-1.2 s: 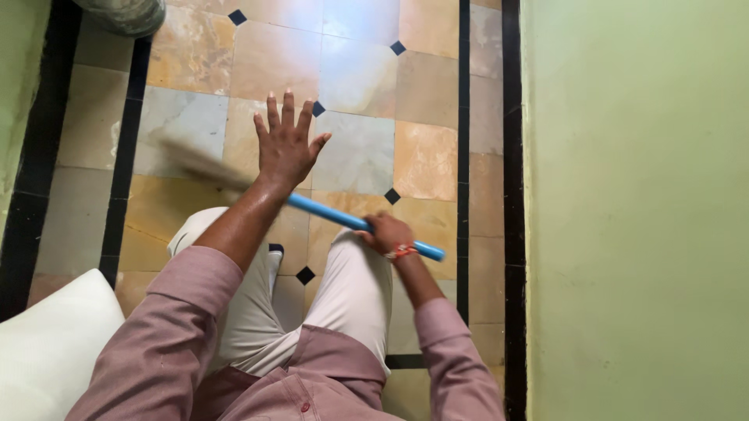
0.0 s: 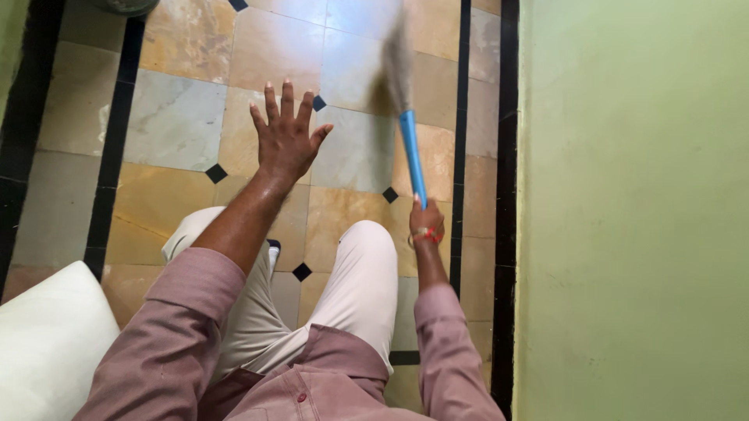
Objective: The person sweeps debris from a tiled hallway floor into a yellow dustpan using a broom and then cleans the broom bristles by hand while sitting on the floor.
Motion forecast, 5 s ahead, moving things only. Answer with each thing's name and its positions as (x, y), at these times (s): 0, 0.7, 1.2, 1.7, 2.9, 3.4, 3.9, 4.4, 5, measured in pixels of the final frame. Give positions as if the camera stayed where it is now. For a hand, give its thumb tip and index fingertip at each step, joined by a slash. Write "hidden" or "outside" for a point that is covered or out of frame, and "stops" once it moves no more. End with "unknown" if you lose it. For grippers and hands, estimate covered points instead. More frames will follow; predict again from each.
grass broom with blue handle: (407, 123) (452, 212) (267, 171) (172, 145) (334, 58) (216, 68) (344, 80) (388, 103) (435, 150)
left hand: (331, 126)/(309, 91) (338, 132)/(321, 99) (334, 132)/(314, 99) (327, 131)/(306, 100) (335, 131)/(317, 102) (330, 128)/(310, 100) (327, 126)/(308, 99) (331, 125)/(314, 99) (333, 129)/(319, 103)
right hand: (416, 199)/(421, 206) (473, 267)/(483, 273) (352, 216)/(360, 205) (257, 182)/(246, 175) (323, 169)/(343, 149) (280, 141)/(286, 131) (362, 142)/(361, 145) (384, 194)/(395, 185) (424, 239)/(439, 228)

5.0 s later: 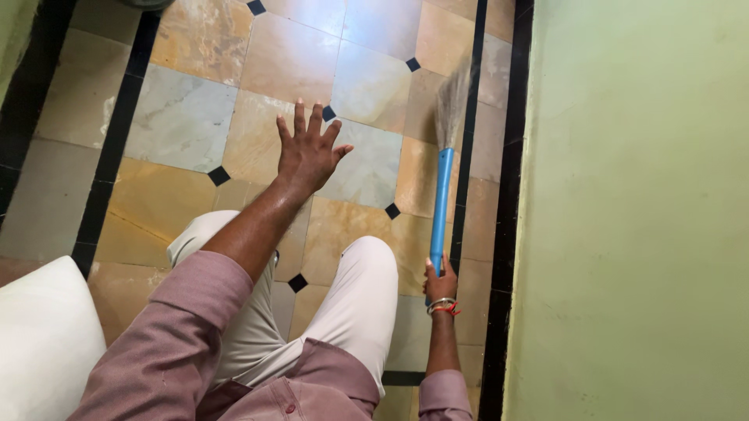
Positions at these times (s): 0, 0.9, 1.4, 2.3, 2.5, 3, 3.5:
grass broom with blue handle: (445, 173) (434, 207) (432, 216) (490, 185) (499, 180) (494, 196) (501, 189)
left hand: (350, 147)/(337, 120) (340, 154)/(328, 127) (354, 159)/(344, 136) (359, 167)/(351, 142) (355, 173)/(348, 147) (345, 187)/(339, 161) (344, 190)/(336, 168)
right hand: (427, 262)/(442, 251) (414, 292)/(425, 285) (433, 297)/(443, 291) (478, 260)/(489, 255) (483, 253)/(486, 262) (486, 278)/(478, 287) (514, 297)/(508, 291)

